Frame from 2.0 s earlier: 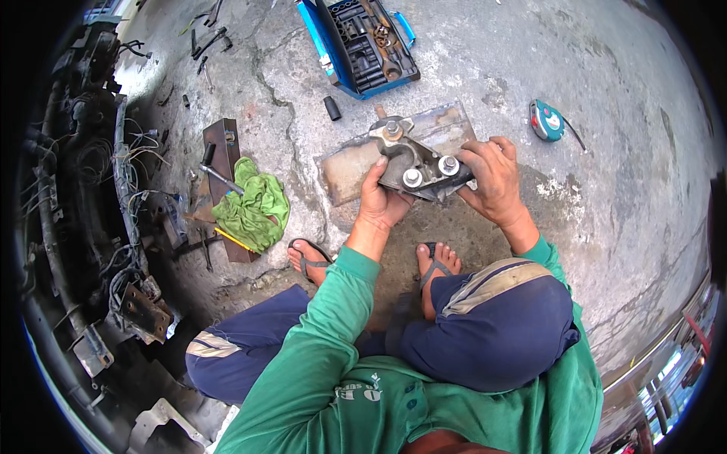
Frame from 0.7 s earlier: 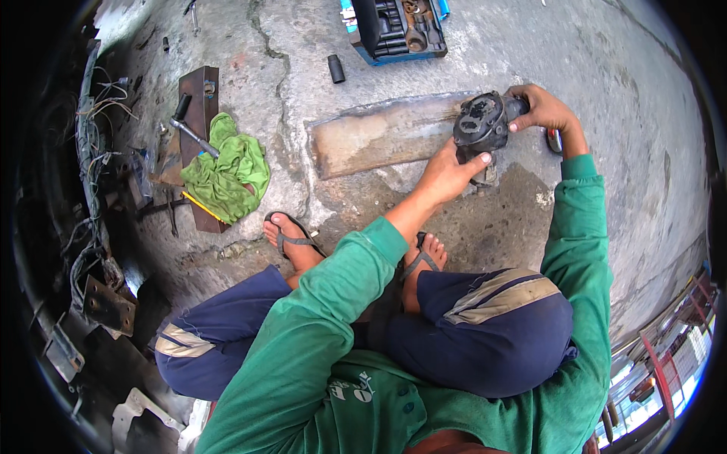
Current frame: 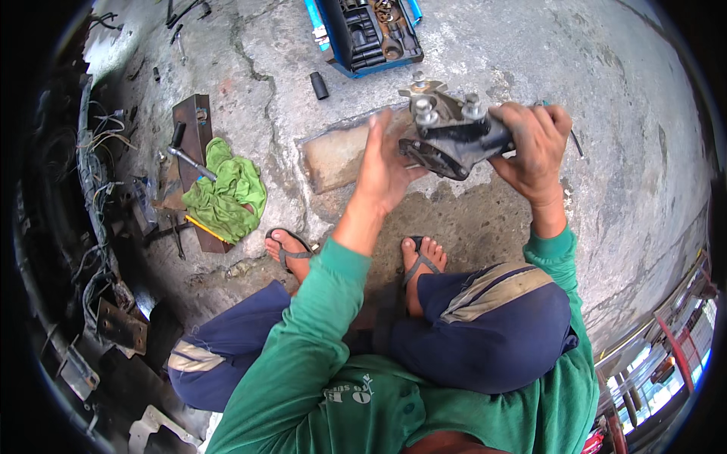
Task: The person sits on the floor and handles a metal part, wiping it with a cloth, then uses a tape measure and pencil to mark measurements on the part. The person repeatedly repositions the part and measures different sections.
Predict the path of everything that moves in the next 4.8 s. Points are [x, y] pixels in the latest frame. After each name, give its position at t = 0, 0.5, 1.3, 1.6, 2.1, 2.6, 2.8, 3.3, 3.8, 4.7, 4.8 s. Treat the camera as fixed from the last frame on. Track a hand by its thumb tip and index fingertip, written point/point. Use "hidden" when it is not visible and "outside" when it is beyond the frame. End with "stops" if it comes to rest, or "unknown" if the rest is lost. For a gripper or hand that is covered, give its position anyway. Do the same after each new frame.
dark metal steering gear housing: [452, 136] [411, 146] [402, 154] [400, 147] [402, 146] [407, 149] [431, 163] [458, 137] [459, 113] [452, 106] [446, 103]
left hand: [380, 119]/[406, 114] [368, 121]/[397, 101] [362, 121]/[384, 115] [350, 124]/[372, 116] [358, 122]/[379, 116] [366, 122]/[387, 119] [393, 136]/[418, 138] [439, 156]/[434, 137] [443, 117]/[412, 110] [438, 85]/[431, 84] [430, 81]/[423, 80]
right hand: [495, 143]/[495, 109] [472, 165]/[464, 139] [445, 195]/[445, 160] [454, 175]/[480, 115] [454, 182]/[475, 135] [448, 192]/[463, 147] [469, 179]/[476, 140] [482, 141]/[485, 109] [472, 100]/[484, 68] [568, 223]/[584, 235] [567, 226]/[583, 238]

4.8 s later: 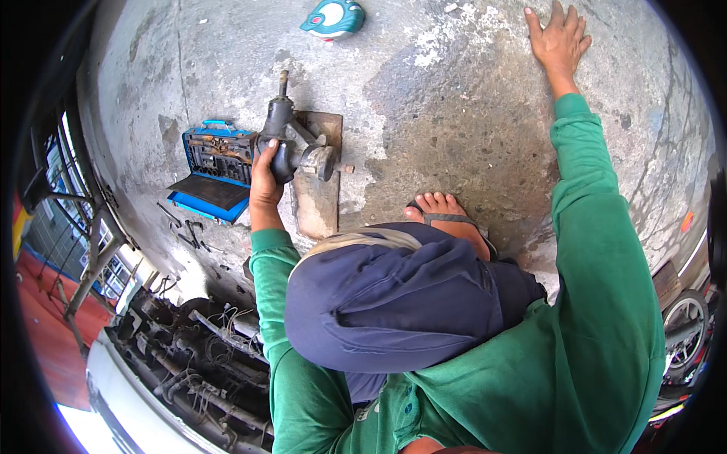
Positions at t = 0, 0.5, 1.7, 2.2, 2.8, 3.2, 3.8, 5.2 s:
dark metal steering gear housing: [287, 143] [288, 144] [290, 143] [295, 137] [298, 134] [299, 134] [287, 156] [287, 156]
left hand: [273, 142]/[280, 135] [263, 146]/[271, 141] [286, 130]/[287, 121] [295, 124]/[290, 116] [296, 119]/[284, 113] [296, 120]/[288, 114] [280, 173]/[286, 181] [286, 163]/[283, 157]

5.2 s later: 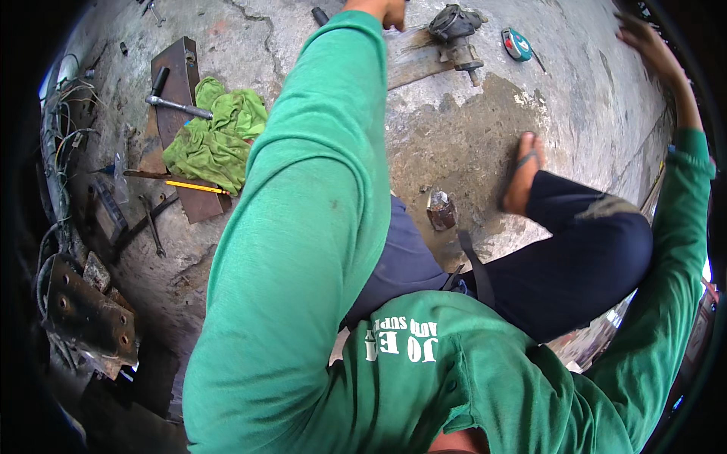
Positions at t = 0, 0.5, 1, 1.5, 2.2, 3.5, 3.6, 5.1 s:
dark metal steering gear housing: [457, 34] [457, 34] [457, 34] [446, 29] [440, 27] [452, 69] stops
left hand: [399, 29]/[388, 25] [339, 40]/[335, 34] [310, 19]/[286, 27] [446, 51]/[413, 74] [440, 45]/[426, 64] [441, 41]/[433, 55] [440, 40]/[432, 54] [432, 50]/[415, 57]
right hand: [621, 29]/[617, 11] outside outside [435, 11]/[418, 4] [446, 4]/[436, 1] [461, 21]/[446, 16] [461, 20]/[446, 16] [440, 33]/[435, 29]

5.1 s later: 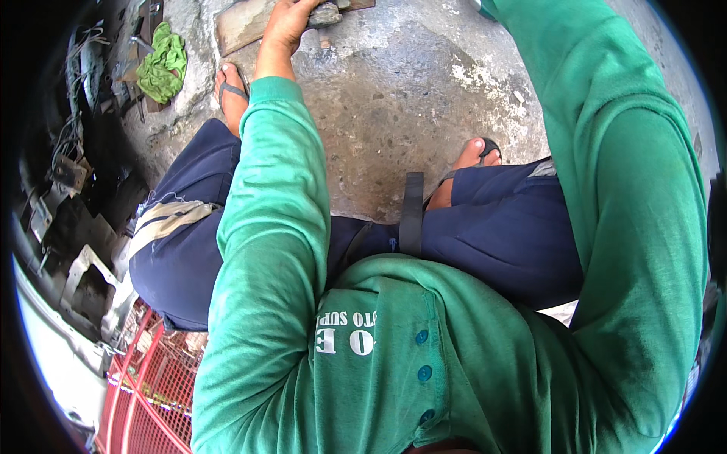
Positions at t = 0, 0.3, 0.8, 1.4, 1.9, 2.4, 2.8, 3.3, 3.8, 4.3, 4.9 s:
dark metal steering gear housing: [325, 11] [315, 28] outside outside outside outside outside outside outside [422, 14] [461, 44]
left hand: outside outside outside [362, 15]/[385, 4] outside outside outside [358, 2]/outside [358, 4]/outside [382, 40]/[404, 58] [200, 36]/[197, 23]
right hand: outside outside outside outside outside outside outside outside outside [393, 14]/outside [445, 34]/[507, 5]

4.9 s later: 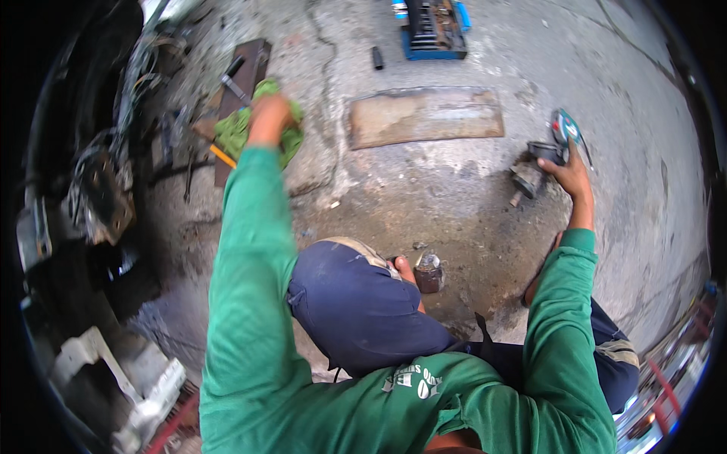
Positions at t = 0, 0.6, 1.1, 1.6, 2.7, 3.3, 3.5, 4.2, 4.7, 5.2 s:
dark metal steering gear housing: [537, 165] [539, 162] [539, 162] [539, 162] [539, 162] [539, 162] [539, 162] [539, 162] [533, 164] [517, 137]
green cloth rag: [256, 127] [441, 104] [467, 122] [466, 126] [434, 133] [443, 122] [496, 104] [381, 127] [273, 161] [273, 161]
left hand: [285, 121]/[280, 107] [366, 93]/[369, 75] [375, 136]/[360, 108] [372, 139]/[358, 109] [368, 138]/[358, 108] [367, 139]/[353, 109] [380, 137]/[368, 104] [351, 139]/[335, 102] [358, 97]/[348, 65] [519, 172]/[506, 150]
right hand: [542, 159]/[569, 135] [387, 134]/[412, 81] [430, 124]/[446, 106] [450, 130]/[464, 112] [385, 127]/[398, 100] [439, 141]/[440, 112] [480, 101]/[491, 79] [381, 118]/[385, 94] [541, 180]/[550, 137] [529, 149]/[530, 111]

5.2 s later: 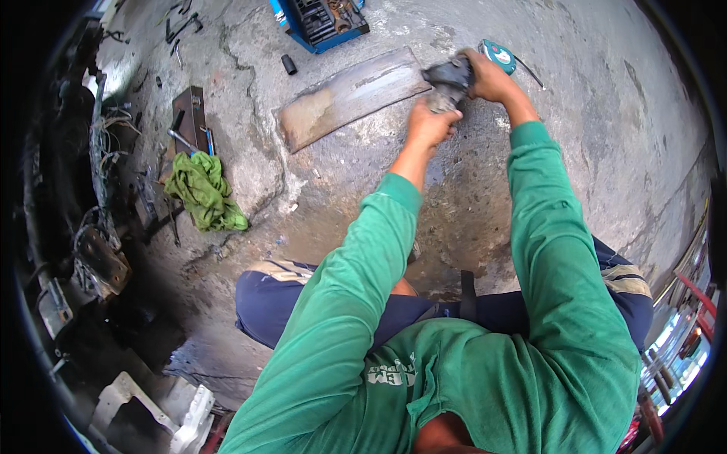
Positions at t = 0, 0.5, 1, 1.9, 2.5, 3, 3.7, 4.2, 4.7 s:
dark metal steering gear housing: [449, 82] [396, 63] [403, 59] [417, 85] [399, 85] [396, 61] [387, 60] stops
left hand: [459, 114]/[441, 98] [419, 81]/[397, 80] [356, 68]/[362, 75] [398, 73]/[398, 69] [389, 93]/[378, 82] [369, 102]/[369, 95] [357, 92]/[360, 91] [355, 107]/[354, 99] [364, 110]/[362, 104]
right hand: [468, 89]/[455, 52] [413, 57]/[382, 26] [444, 49]/[446, 48] [435, 62]/[442, 64] [429, 84]/[424, 88] [403, 99]/[393, 104] [390, 106]/[388, 115] [385, 109]/[387, 112] [383, 110]/[387, 113]

